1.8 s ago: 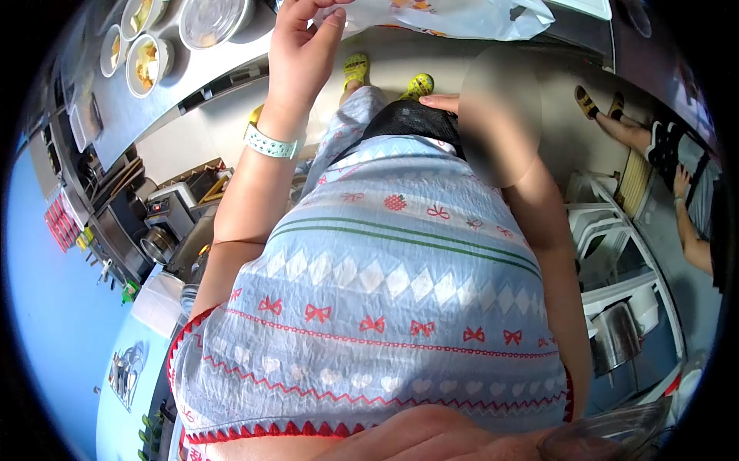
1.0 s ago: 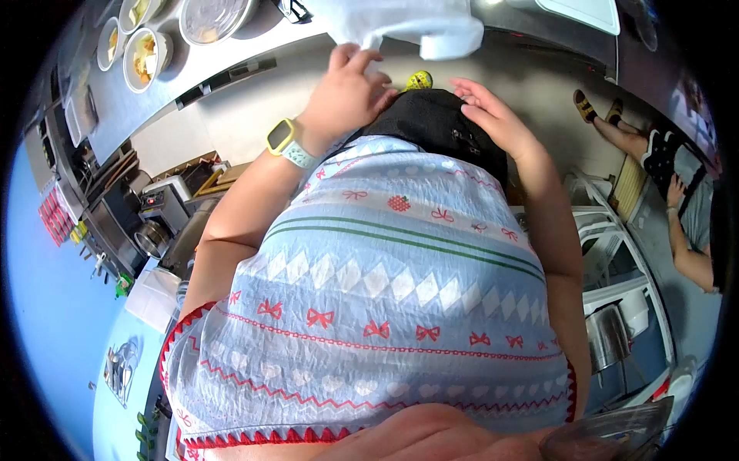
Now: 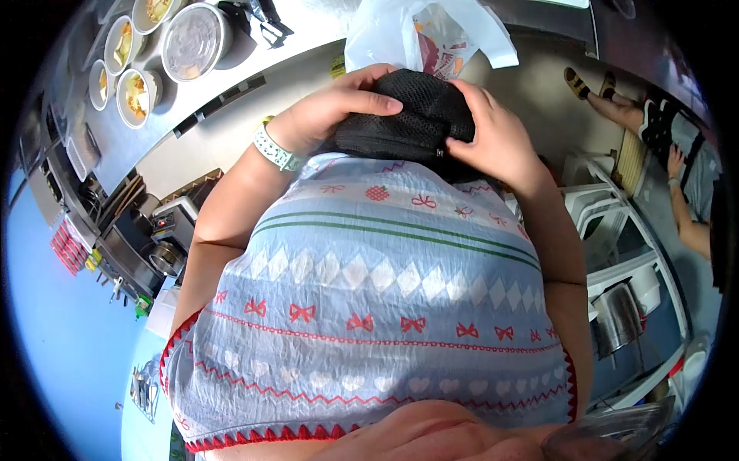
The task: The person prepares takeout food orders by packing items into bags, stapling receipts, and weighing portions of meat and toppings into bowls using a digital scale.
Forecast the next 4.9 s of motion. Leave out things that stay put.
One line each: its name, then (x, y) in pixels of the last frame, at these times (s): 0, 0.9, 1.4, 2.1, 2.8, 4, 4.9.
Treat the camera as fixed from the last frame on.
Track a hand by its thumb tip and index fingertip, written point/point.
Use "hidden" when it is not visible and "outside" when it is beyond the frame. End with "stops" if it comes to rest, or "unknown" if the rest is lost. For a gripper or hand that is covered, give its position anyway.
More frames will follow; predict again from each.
white printed plastic takeout bag: (421, 37) (418, 48) (475, 76) (489, 61) (475, 60) (487, 66) (492, 68)
left hand: (396, 106)/(418, 88) (395, 103)/(415, 94) (407, 95)/(423, 108) (417, 107)/(440, 97) (414, 102)/(439, 89) (424, 109)/(447, 98) (434, 109)/(458, 92)
right hand: (450, 139)/(454, 82) (443, 138)/(451, 92) (471, 127)/(438, 101) (472, 141)/(459, 91) (466, 141)/(462, 102) (473, 149)/(476, 109) (505, 128)/(456, 97)

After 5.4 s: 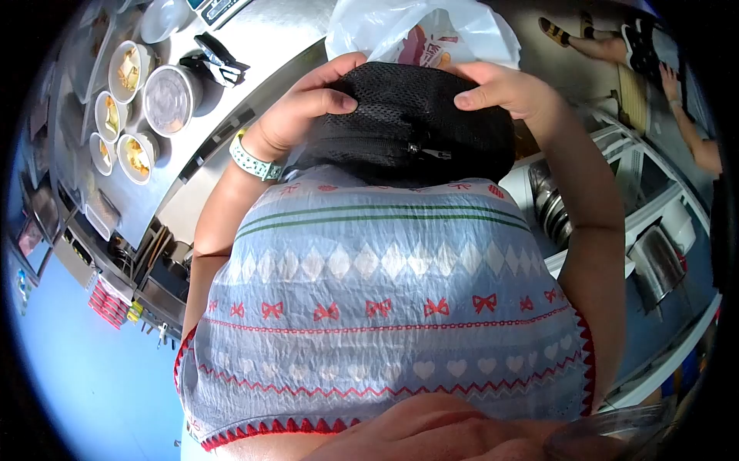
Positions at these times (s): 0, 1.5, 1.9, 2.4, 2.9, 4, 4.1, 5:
white printed plastic takeout bag: (418, 32) (401, 29) (400, 30) (397, 28) (410, 31) (400, 34) (396, 33) (422, 33)
left hand: (347, 101)/(378, 68) (345, 88)/(373, 63) (343, 84)/(369, 67) (349, 87)/(380, 74) (355, 91)/(384, 67) (352, 97)/(385, 80) (355, 98)/(390, 80) (357, 90)/(387, 78)
right hand: (454, 101)/(422, 85) (423, 108)/(403, 68) (424, 107)/(404, 65) (425, 111)/(406, 73) (439, 114)/(416, 75) (431, 105)/(402, 77) (435, 72)/(402, 81) (471, 111)/(423, 89)

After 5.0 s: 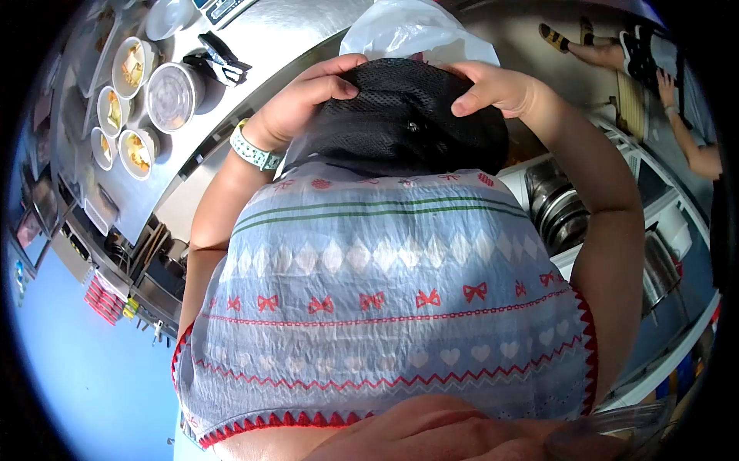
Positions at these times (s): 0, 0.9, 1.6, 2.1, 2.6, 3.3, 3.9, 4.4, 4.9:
white printed plastic takeout bag: (413, 35) (408, 42) (448, 51) (455, 63) (452, 67) (429, 31) (310, 8) (325, 3) outside
left hand: (349, 89)/(379, 78) (346, 84)/(373, 66) (316, 152)/(349, 134) (303, 152)/(338, 144) (306, 156)/(331, 151) (337, 101)/(363, 78) (257, 59)/(250, 30) (274, 19)/outside (358, 2)/outside
right hand: (459, 110)/(415, 90) (443, 79)/(412, 77) (449, 180)/(456, 88) (458, 193)/(449, 126) (452, 218)/(447, 152) (480, 107)/(458, 92) (363, 30)/outside (321, 6)/(314, 1) (402, 5)/outside

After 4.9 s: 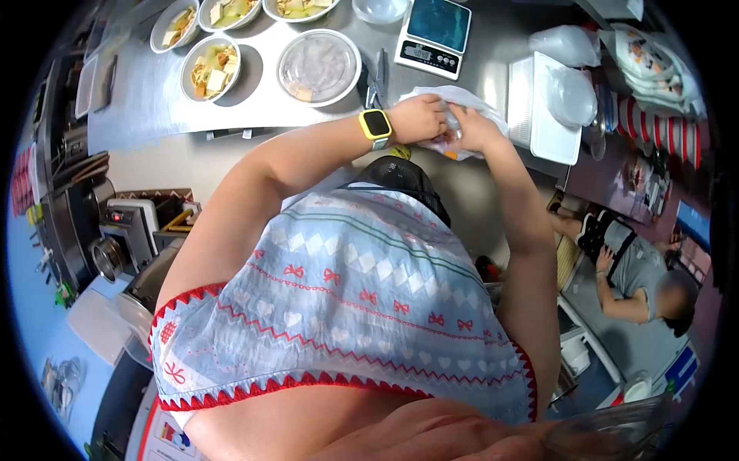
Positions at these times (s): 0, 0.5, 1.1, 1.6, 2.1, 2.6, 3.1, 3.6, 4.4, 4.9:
white printed plastic takeout bag: (453, 120) (447, 109) (449, 113) (458, 106) (460, 109) (460, 109) (460, 109) (464, 109) (472, 102) (468, 115)
round lidded bowl of meat soup: (319, 67) (319, 67) (319, 67) (319, 67) (322, 66) (455, 95) (476, 109) stops
left hand: (433, 129)/(434, 122) (416, 123)/(423, 100) (421, 127)/(438, 93) (418, 110)/(422, 100) (282, 76)/(285, 75) (405, 88)/(407, 85) (427, 102)/(421, 98) (409, 81)/(409, 87) (418, 81)/(422, 82) (539, 162)/(598, 136)
right hand: (452, 145)/(449, 105) (469, 120)/(461, 108) (467, 118)/(456, 91) (372, 55)/(369, 51) (356, 58)/(357, 61) (497, 107)/(491, 109) (496, 123)/(496, 120) (512, 113)/(510, 112) (518, 140)/(512, 133) (538, 201)/(534, 190)

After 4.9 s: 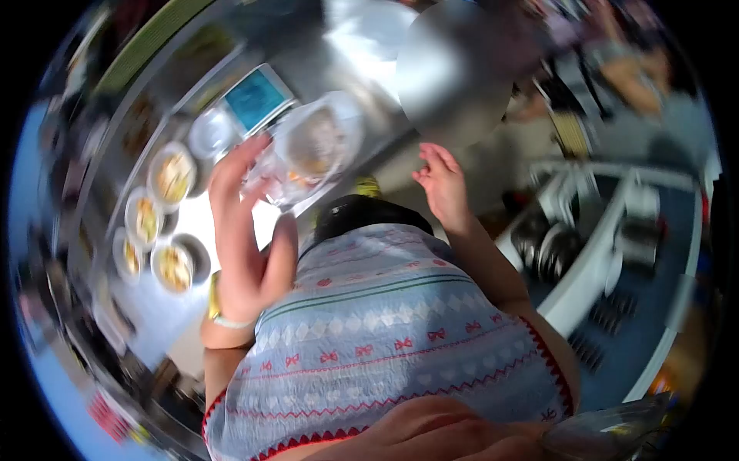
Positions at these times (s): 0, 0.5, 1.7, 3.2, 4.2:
rectangular plastic box of rice: hidden hidden hidden (529, 395) (318, 141)
left hand: (292, 213)/(271, 157) (601, 314)/(621, 309) (470, 450)/(460, 455) (580, 388)/(575, 400) (243, 238)/(247, 229)
right hand: (432, 151)/(423, 145) (569, 287)/(581, 280) (449, 215)/(439, 221) (514, 381)/(494, 393) (324, 124)/(320, 118)

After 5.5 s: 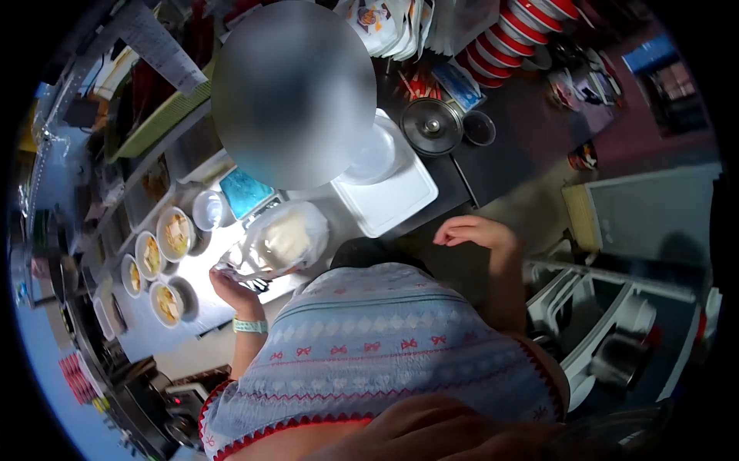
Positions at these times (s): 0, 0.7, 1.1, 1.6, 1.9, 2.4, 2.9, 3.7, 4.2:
white printed plastic takeout bag: (281, 240) (271, 228) stops
small cup of dark sauce: hidden hidden hidden hidden (371, 447) (265, 225) stops
red chopstick packet: hidden hidden hidden hidden hidden hidden hidden (189, 121) (258, 208)
left hand: (215, 272)/(220, 264) (364, 367)/(356, 367) outside outside (398, 452)/(393, 452) (280, 255)/(280, 243) (226, 272)/(201, 278) (228, 268)/(206, 256) (258, 284)/(260, 282)
right hand: (451, 228)/(441, 236) (426, 240)/(420, 244) (381, 370)/(379, 371) (387, 394)/(388, 396) (375, 372)/(373, 377) (364, 204)/(355, 211) (205, 153)/(200, 153) (178, 117)/(178, 126) (261, 226)/(259, 226)

